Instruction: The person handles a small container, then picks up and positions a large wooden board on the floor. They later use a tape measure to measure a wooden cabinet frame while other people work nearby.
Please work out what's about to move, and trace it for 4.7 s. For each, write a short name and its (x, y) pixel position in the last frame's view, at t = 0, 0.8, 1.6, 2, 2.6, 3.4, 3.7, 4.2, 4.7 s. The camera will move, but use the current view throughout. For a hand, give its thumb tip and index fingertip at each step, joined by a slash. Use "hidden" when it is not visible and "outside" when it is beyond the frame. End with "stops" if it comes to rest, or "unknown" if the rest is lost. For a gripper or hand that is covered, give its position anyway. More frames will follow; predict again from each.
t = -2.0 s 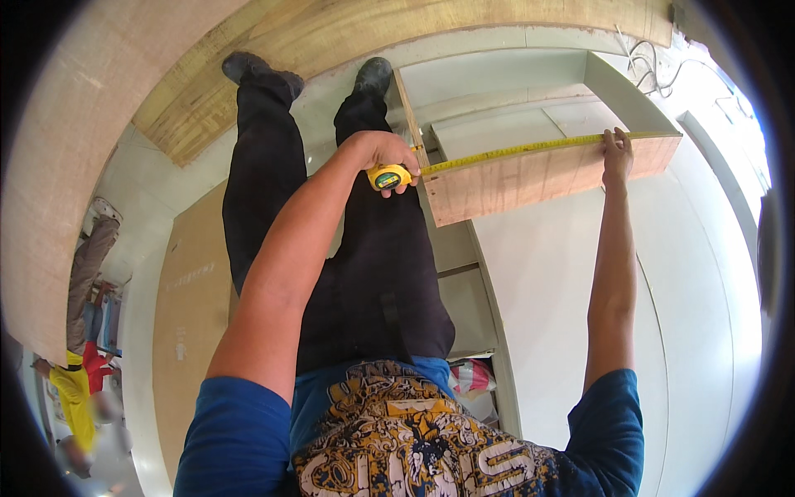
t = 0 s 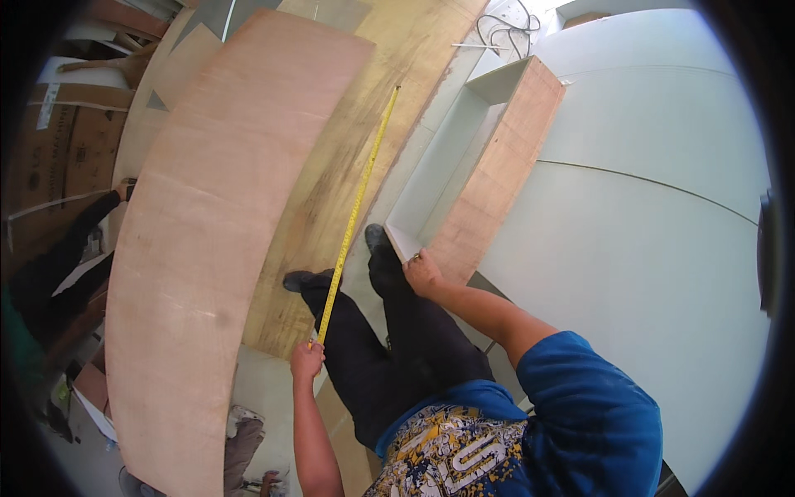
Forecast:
yellow tape measure: (312, 349) (301, 357) (323, 437) (357, 444) (412, 396) (425, 377) (436, 377) (472, 374) (483, 367)
orange pencil: hidden hidden (306, 438) (341, 440) (405, 395) (416, 383) (428, 385) (460, 381) (470, 374)
plywood cabinet frame: (484, 174) (475, 172) (483, 195) (483, 195) (483, 195) (487, 188) (489, 183) (482, 190) (478, 185)
left hand: (317, 345)/(321, 351) (305, 347)/(309, 353) (330, 413)/(335, 420) (370, 420)/(377, 430) (423, 365)/(435, 378) (430, 350)/(444, 363) (441, 352)/(455, 362) (467, 347)/(480, 355) (473, 342)/(487, 348)
right hand: (412, 290)/(414, 266) (471, 251)/(474, 256) (468, 271)/(479, 261) (386, 308)/(368, 299) (406, 294)/(392, 286) (439, 264)/(438, 261) (428, 261)/(427, 255) (428, 263)/(413, 250) (432, 263)/(418, 260)

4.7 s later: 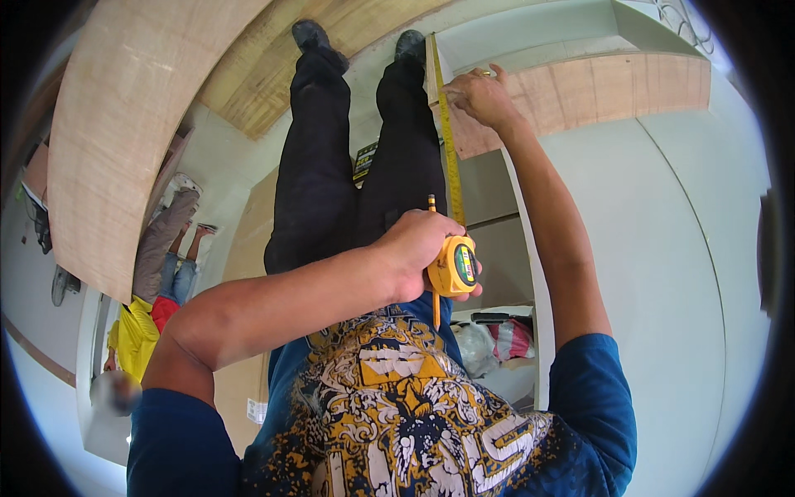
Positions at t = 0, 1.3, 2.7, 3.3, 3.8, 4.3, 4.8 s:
yellow tape measure: (455, 266) (488, 276) (514, 302) (503, 305) (493, 300) stops
orange pencil: (435, 265) (457, 269) (483, 295) (474, 297) (466, 297) (458, 294) (451, 287)
left hand: (463, 229)/(473, 247) (483, 231)/(490, 246) (506, 252)/(520, 260) (503, 258)/(519, 270) (508, 259)/(523, 276) (494, 251)/(508, 275) (490, 242)/(506, 266)
right hand: (461, 104)/(448, 89) (461, 101)/(455, 89) (465, 108)/(464, 93) (465, 111)/(463, 95) stops

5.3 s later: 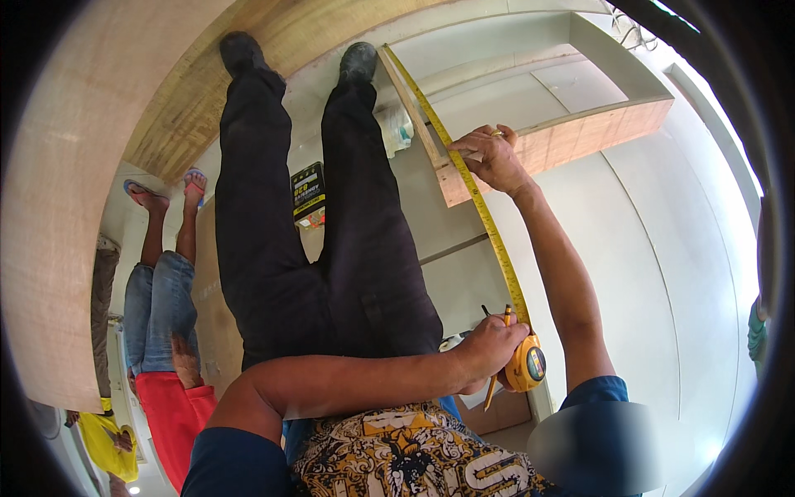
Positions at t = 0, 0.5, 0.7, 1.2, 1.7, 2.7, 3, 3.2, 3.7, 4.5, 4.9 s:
yellow tape measure: (527, 363) (521, 369) (521, 369) (520, 370) (520, 369) (521, 368) (523, 367) (523, 368) (524, 367) (509, 356) (498, 337)
orange pencil: (498, 360) (492, 363) (493, 363) (492, 363) (492, 363) (492, 360) (494, 360) (495, 361) (494, 360) (484, 349) (477, 342)
left hand: (528, 326)/(536, 338) (526, 331)/(535, 339) (529, 331)/(538, 341) (528, 333)/(535, 336) (529, 332)/(538, 345) (528, 331)/(538, 339) (529, 330)/(541, 340) (529, 329)/(540, 339) (534, 328)/(541, 341) (515, 320)/(523, 329) (506, 308)/(517, 322)
right hand: (463, 162)/(454, 149) (464, 165)/(455, 152) (464, 165)/(454, 153) (462, 167)/(453, 155) (464, 167)/(453, 156) (464, 163)/(454, 130) (463, 164)/(455, 133) (464, 164)/(455, 132) (464, 161)/(455, 132) (464, 162)/(451, 134) (464, 153)/(466, 121)

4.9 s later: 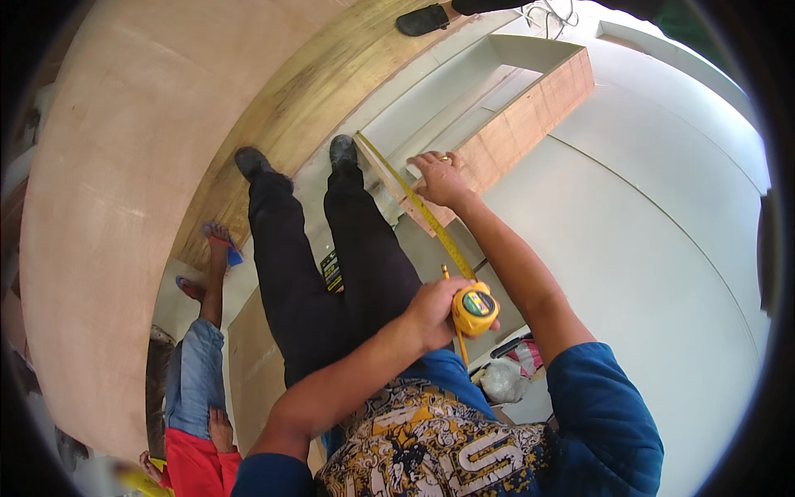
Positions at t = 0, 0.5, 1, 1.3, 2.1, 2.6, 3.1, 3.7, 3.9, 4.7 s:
yellow tape measure: (475, 309) (464, 284) (469, 279) (481, 286) (472, 302) (456, 324) (478, 311) (339, 347) (316, 386) (413, 235)
orange pencil: (456, 318) (455, 311) (457, 310) (463, 316) (454, 316) (442, 330) (459, 316) hidden hidden (384, 259)
left hand: (471, 280)/(488, 290) (469, 276)/(485, 285) (470, 274)/(486, 284) (475, 276)/(490, 286) (469, 279)/(481, 290) (454, 290)/(473, 305) (494, 280)/(497, 294) (366, 370)/(356, 366) (332, 384)/(320, 381) (424, 234)/(416, 232)
right hand: (422, 186)/(414, 161) (447, 237)/(450, 219) (452, 246)/(451, 232) (454, 243)/(450, 232) (420, 182)/(413, 161) (422, 183)/(422, 173) (421, 164)/(418, 155) (403, 154)/(395, 158) (415, 202)/(405, 200) (515, 133)/(508, 133)

